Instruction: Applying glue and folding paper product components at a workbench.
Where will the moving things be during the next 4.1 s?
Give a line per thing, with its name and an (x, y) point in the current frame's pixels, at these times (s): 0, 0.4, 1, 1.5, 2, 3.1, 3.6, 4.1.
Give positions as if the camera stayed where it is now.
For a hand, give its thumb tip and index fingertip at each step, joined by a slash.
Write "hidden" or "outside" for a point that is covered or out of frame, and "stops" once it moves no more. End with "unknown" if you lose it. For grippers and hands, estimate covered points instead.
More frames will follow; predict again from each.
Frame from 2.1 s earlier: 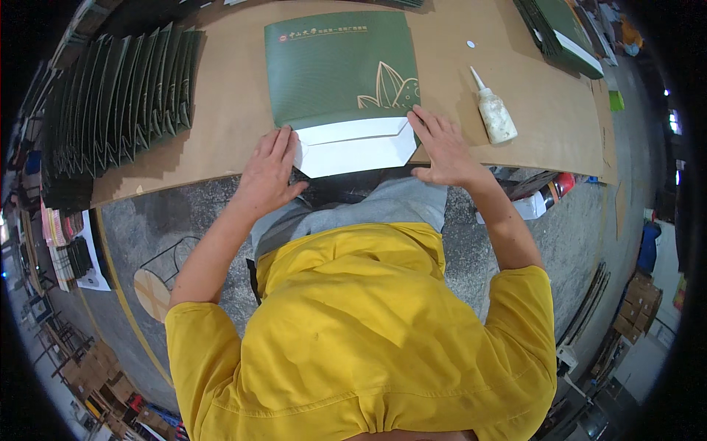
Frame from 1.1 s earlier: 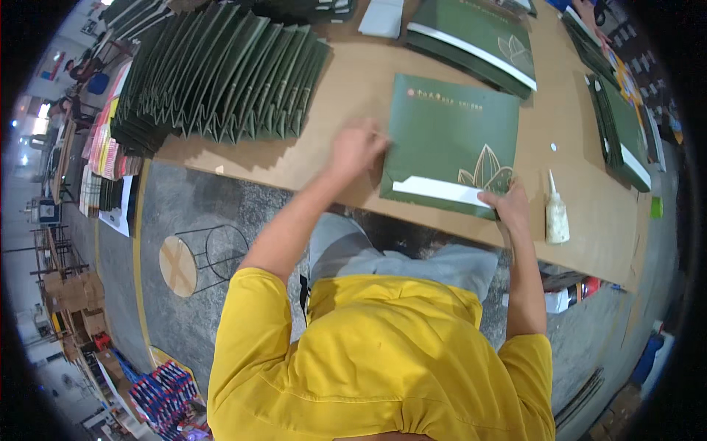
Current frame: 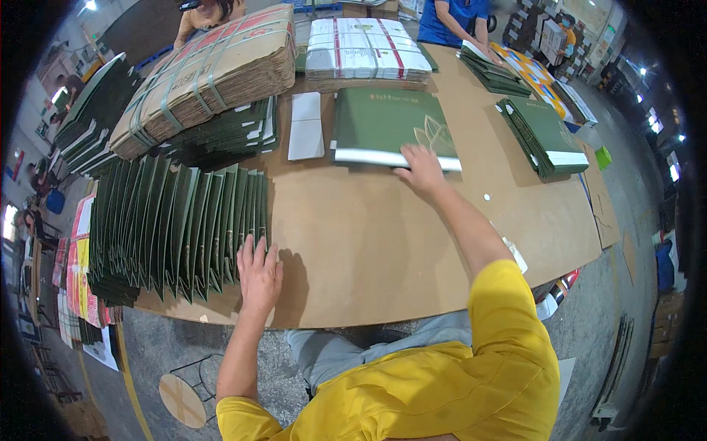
green paper bag with gold leaf print: (393, 127) (390, 266) (388, 283) (423, 259) (382, 276) (391, 276) (391, 280) (377, 282)
left hand: (276, 264)/(271, 244) (332, 238)/(329, 222) (353, 231)/(347, 227) (359, 173)/(362, 176) (321, 222)/(306, 218) (359, 275)/(334, 250) (360, 276)/(339, 249) (304, 244)/(294, 247)
right hand: (398, 172)/(403, 147) (406, 330)/(401, 306) (424, 292)/(427, 263) (465, 256)/(474, 214) (405, 278)/(416, 238) (398, 170)/(399, 189) (399, 223)/(417, 198) (403, 218)/(422, 207)

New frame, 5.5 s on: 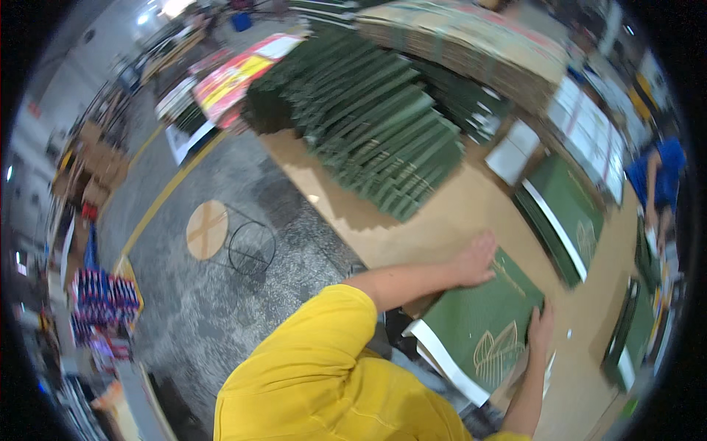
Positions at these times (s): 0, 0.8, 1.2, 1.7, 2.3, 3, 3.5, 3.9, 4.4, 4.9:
green paper bag with gold leaf print: (481, 322) (476, 301) (475, 308) (483, 308) (481, 306) (482, 305) (482, 304) (488, 296) (489, 293) (494, 293)
left hand: (492, 274)/(493, 239) (432, 297)/(444, 270) (435, 303)/(448, 277) (410, 296)/(430, 293) (406, 296)/(427, 293) (410, 294)/(424, 292) (408, 292)/(422, 291) (418, 281)/(421, 282) (411, 280)/(415, 275) (416, 286)/(420, 282)
right hand: (536, 308)/(546, 297) (497, 345)/(510, 329) (490, 338)/(512, 331) (497, 362)/(506, 349) (490, 372)/(491, 358) (491, 371)/(490, 362) (493, 369)/(492, 362) (503, 361)/(499, 355) (514, 357)/(510, 350) (435, 305)/(433, 304)

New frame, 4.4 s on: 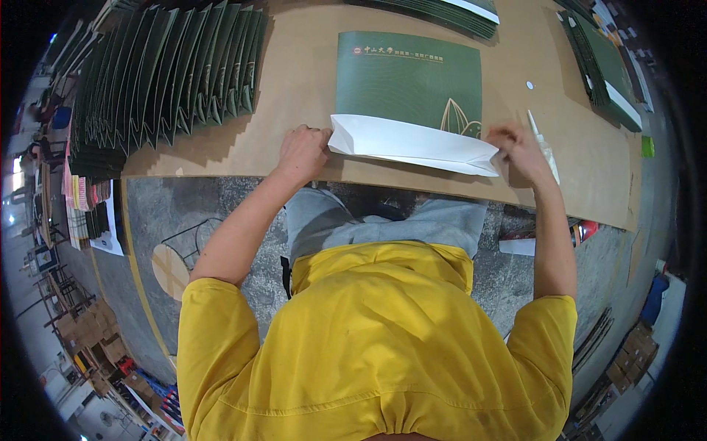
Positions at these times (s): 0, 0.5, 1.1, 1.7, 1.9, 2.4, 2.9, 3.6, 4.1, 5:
left hand: (321, 150)/(322, 143) (330, 151)/(330, 145) (335, 143)/(337, 127) (336, 144)/(334, 127) (332, 143)/(330, 126) (452, 163)/(456, 155) (463, 161)/(461, 154) (472, 158)/(474, 145) (462, 161)/(468, 142) (370, 138)/(346, 102)
right hand: (491, 147)/(482, 143) (359, 154)/(357, 154) (361, 159)/(361, 149) (473, 158)/(468, 150) (487, 160)/(475, 165) (489, 153)/(473, 157) (479, 155)/(471, 156) (487, 152)/(493, 156) (482, 150)/(480, 155) (472, 139)/(484, 118)

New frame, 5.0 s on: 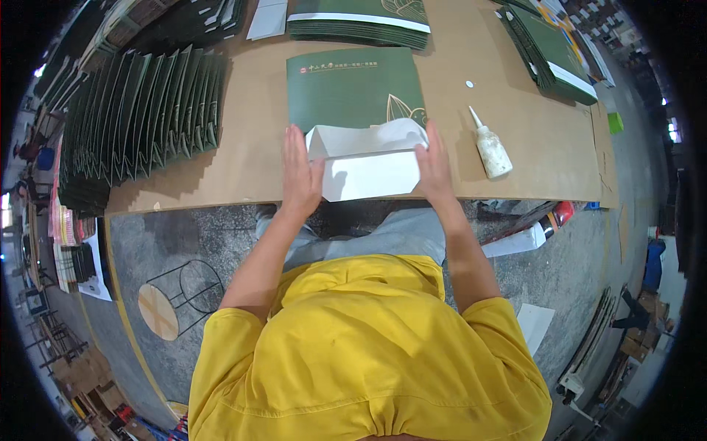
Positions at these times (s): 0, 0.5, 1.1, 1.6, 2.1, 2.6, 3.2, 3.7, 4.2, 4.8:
green paper bag with gold leaf print: (358, 119) (356, 119) (357, 118) (354, 128) (353, 126) (353, 131) (354, 133) (349, 131) (350, 124) (347, 119)
left hand: (320, 159)/(296, 128) (345, 154)/(316, 129) (355, 157)/(357, 129) (357, 187)/(356, 155) (295, 161)/(298, 140) (299, 162)/(299, 149) (320, 191)/(329, 164) (303, 200)/(309, 178) (311, 185)/(306, 182) (345, 159)/(342, 130)
right hand: (417, 145)/(428, 123) (373, 150)/(406, 122) (372, 151)/(387, 120) (370, 193)/(370, 155) (419, 149)/(412, 130) (412, 149)/(410, 142) (397, 185)/(387, 160) (411, 198)/(404, 170) (408, 173)/(406, 165) (344, 145)/(347, 125)

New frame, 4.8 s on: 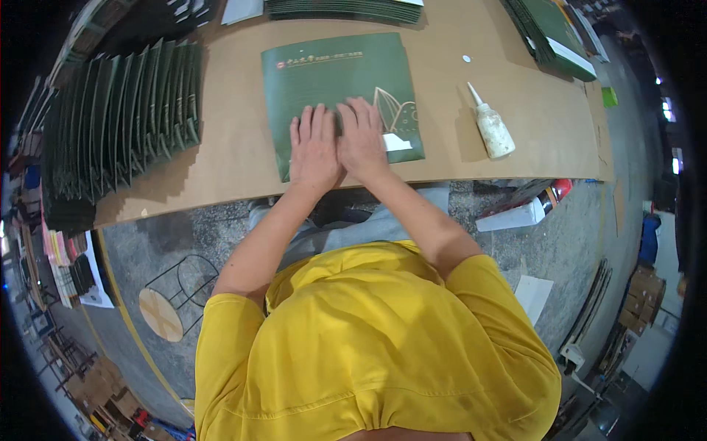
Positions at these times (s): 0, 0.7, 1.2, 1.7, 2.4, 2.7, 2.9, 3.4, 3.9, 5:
green paper bag with gold leaf print: (341, 101) (341, 94) (353, 94) (351, 88) (348, 87) (349, 87) (354, 92) stops
white glue bottle with nozzle: (493, 130) (493, 130) (499, 126) (348, 145) (311, 149) (326, 144) (420, 126) (455, 146) (481, 144) (330, 170)
left hand: (341, 144)/(337, 114) (307, 137)/(298, 108) (288, 137)/(286, 135) (299, 132)/(294, 136) (303, 131)/(297, 136) (302, 130)/(296, 135) (302, 129)/(296, 134) (292, 131)/(286, 137) (289, 141)/(282, 132) (297, 169)/(292, 131)
right hand: (340, 130)/(342, 108) (381, 134)/(397, 101) (499, 134)/(512, 125) (370, 149)/(381, 112) (344, 149)/(331, 122) (354, 149)/(347, 118) (426, 137)/(448, 108) (459, 153)/(478, 131) (492, 149)/(507, 125) (350, 169)/(352, 133)

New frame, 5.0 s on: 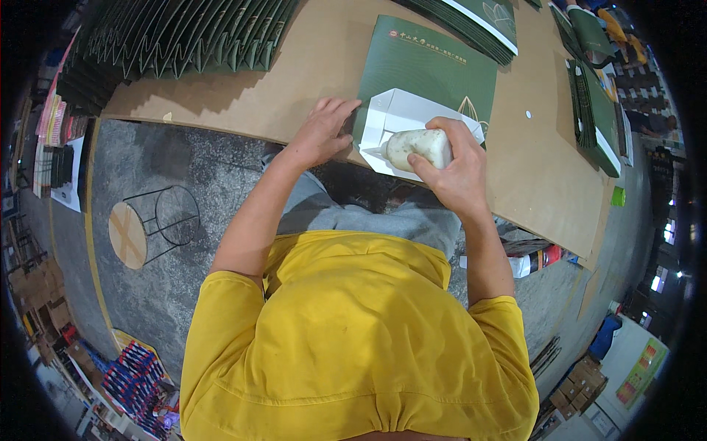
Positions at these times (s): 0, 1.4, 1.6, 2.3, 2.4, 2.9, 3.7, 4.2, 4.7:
white glue bottle with nozzle: (418, 149) (501, 192) (516, 200) (531, 201) (527, 201) (516, 204) (483, 176) (539, 193) (539, 183)
right hand: (417, 157)/(433, 127) (473, 195)/(490, 174) (487, 201)/(503, 182) (507, 200)/(527, 187) (507, 199)/(525, 187) (495, 205)/(512, 189) (460, 182)/(478, 159) (542, 197)/(540, 193) (514, 178)/(530, 167)

